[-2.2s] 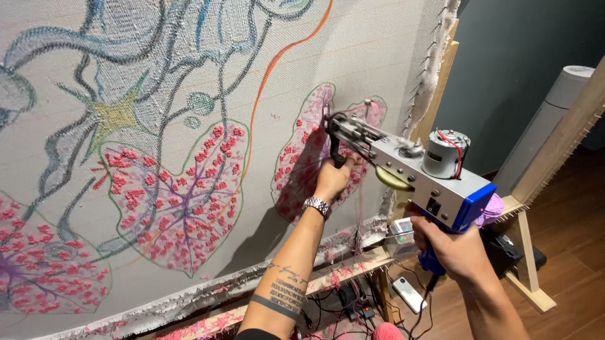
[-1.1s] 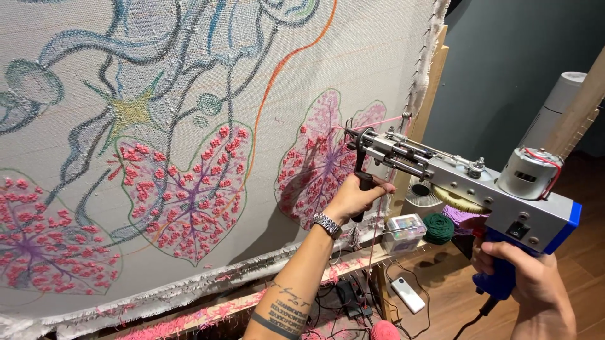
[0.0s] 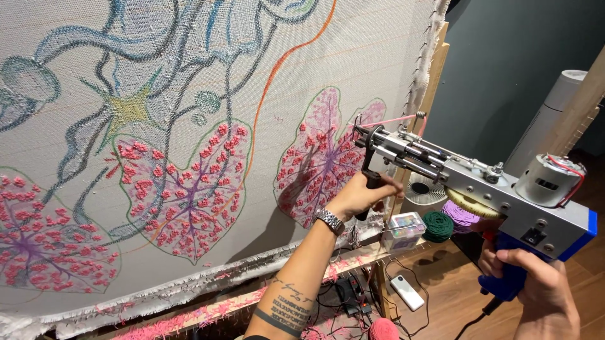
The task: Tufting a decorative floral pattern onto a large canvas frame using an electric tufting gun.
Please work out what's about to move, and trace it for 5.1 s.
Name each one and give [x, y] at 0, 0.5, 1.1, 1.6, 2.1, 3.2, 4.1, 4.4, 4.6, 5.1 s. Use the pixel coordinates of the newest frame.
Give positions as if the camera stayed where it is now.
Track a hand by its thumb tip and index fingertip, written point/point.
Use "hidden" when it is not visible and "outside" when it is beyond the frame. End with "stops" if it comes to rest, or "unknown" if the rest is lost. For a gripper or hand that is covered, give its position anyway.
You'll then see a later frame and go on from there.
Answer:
silver and blue electric tufting gun: [493, 198] [500, 200] [493, 198] [490, 196] [469, 192] [425, 177] [429, 168] [456, 176] [475, 180] [491, 187]
left hand: [395, 188]/[400, 189] [401, 190]/[405, 190] [394, 194]/[399, 193] [343, 134]/[333, 123] [329, 139]/[321, 150] [369, 176]/[369, 174] [372, 163]/[370, 162] [381, 172]/[386, 173] [390, 173]/[394, 177] [378, 165]/[380, 164]
right hand: [506, 252]/[500, 239] [513, 254]/[503, 241] [504, 252]/[496, 244] [497, 253]/[490, 233] [477, 247]/[470, 235] [428, 220]/[426, 208] [429, 215]/[428, 206] [464, 230]/[458, 212] [484, 234]/[477, 218] [498, 243]/[484, 224]

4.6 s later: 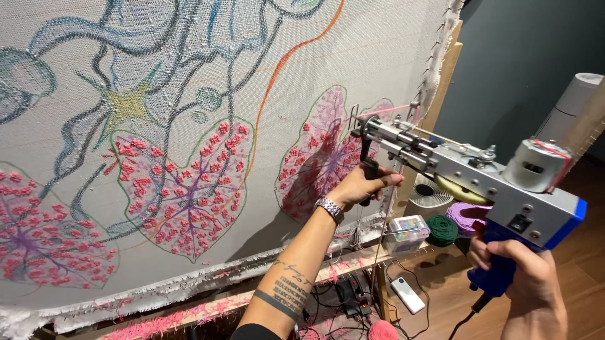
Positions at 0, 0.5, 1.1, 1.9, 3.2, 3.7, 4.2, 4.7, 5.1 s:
silver and blue electric tufting gun: [487, 187] [504, 195] [493, 198] [462, 183] [447, 186] [433, 178] [435, 174] [456, 181] [497, 202]
left hand: [398, 178]/[401, 181] [385, 169]/[386, 167] [361, 172]/[366, 167] [388, 178]/[391, 177] [383, 172]/[383, 175] [376, 163]/[376, 171] [375, 162]/[377, 163] [387, 168]/[392, 164] [408, 191]/[401, 191]
right hand: [496, 245]/[488, 227] [510, 254]/[495, 233] [505, 256]/[493, 233] [472, 238]/[464, 224] [450, 237]/[447, 229] [432, 225]/[430, 220] [432, 220]/[428, 211] [461, 233]/[455, 219] [508, 256]/[498, 231]

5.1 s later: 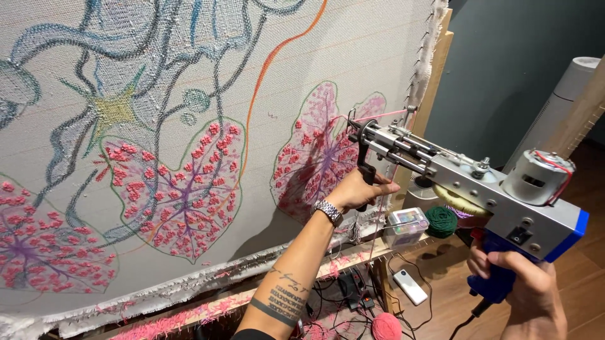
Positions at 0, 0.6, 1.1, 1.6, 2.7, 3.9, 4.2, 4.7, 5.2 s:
silver and blue electric tufting gun: [487, 198] [497, 200] [465, 187] [446, 176] [429, 174] [493, 186] [471, 181] [450, 171] [434, 174]
left hand: [398, 188]/[392, 188] [394, 178]/[403, 173] [385, 182]/[388, 185] [381, 175]/[382, 175] [369, 161]/[371, 162] [391, 185]/[397, 187] [394, 185]/[386, 190] [377, 173]/[380, 175] [375, 163]/[372, 160]
right hand: [497, 253]/[488, 228] [504, 255]/[494, 232] [475, 243]/[465, 220] [451, 231]/[443, 217] [427, 221]/[423, 211] [508, 241]/[495, 218] [488, 235]/[476, 216] [460, 221]/[454, 207] [432, 224]/[428, 214]

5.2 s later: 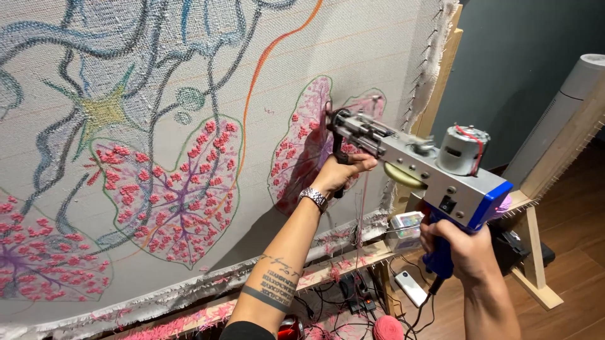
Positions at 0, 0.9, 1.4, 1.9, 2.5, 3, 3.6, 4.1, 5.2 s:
silver and blue electric tufting gun: [432, 175] [475, 185] [474, 186] [459, 176] [432, 174] [436, 170] [497, 185] [475, 184] [430, 173]
left hand: [372, 165]/[369, 161] [383, 176]/[389, 176] [387, 184]/[395, 179] [379, 180]/[386, 178] [368, 164]/[372, 164] [373, 156]/[364, 160] [404, 186]/[402, 189] [389, 193]/[392, 194] [374, 163]/[373, 162]
right hand: [432, 227]/[427, 217] [489, 241]/[478, 219] [490, 244]/[480, 218] [473, 233]/[464, 217] [435, 225]/[430, 218] [441, 220]/[437, 212] [515, 243]/[500, 218] [495, 243]/[481, 218] [431, 223]/[427, 213]

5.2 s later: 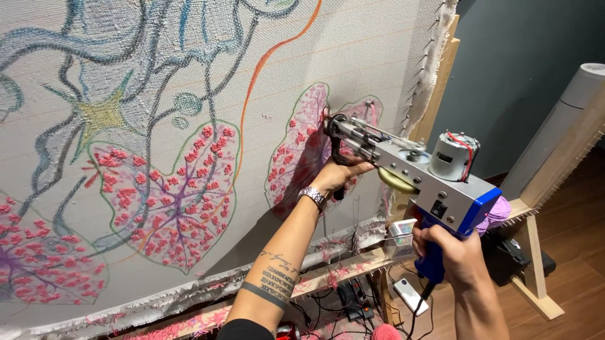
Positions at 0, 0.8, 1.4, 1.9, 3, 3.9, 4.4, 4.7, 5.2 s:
silver and blue electric tufting gun: [425, 179] [467, 191] [516, 207] [502, 224] [489, 225] [354, 222] [342, 220] stops
left hand: [371, 168]/[370, 167] [386, 183]/[396, 183] [395, 158]/[376, 160] [341, 133]/[337, 129] [366, 163]/[350, 163] [288, 257]/[298, 251] [275, 260]/[292, 261] [276, 258]/[293, 262] [277, 259]/[289, 255]
right hand: [425, 231]/[421, 220] [482, 251]/[467, 228] [517, 271]/[497, 255] [496, 277]/[485, 259] [485, 279]/[465, 255] [396, 243]/[388, 221] [378, 225]/[376, 221] stops

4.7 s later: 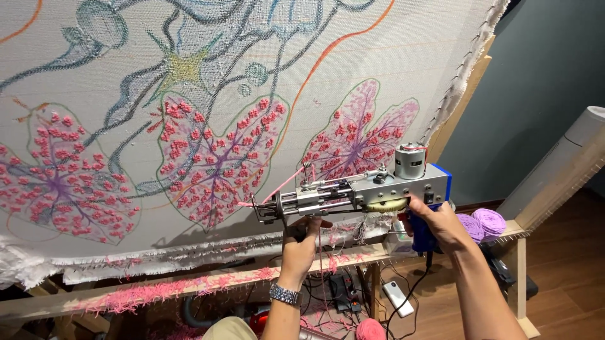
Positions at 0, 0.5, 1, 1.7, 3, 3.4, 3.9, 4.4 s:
silver and blue electric tufting gun: [380, 193] [380, 193] [420, 186] [421, 190] [490, 181] [491, 182] [488, 178] [460, 164]
left hand: [317, 217]/[329, 224] [319, 217]/[327, 218] [346, 215]/[351, 211] [349, 215]/[351, 209] [394, 186]/[392, 178] [386, 174]/[394, 172] [383, 171]/[389, 173] [377, 154]/[381, 157]
right hand: [413, 200]/[408, 204] [414, 201]/[407, 205] [452, 195]/[444, 193] [466, 220]/[430, 217] [498, 226]/[487, 219] [490, 225]/[485, 223] [488, 220]/[486, 221] [454, 204]/[451, 198]

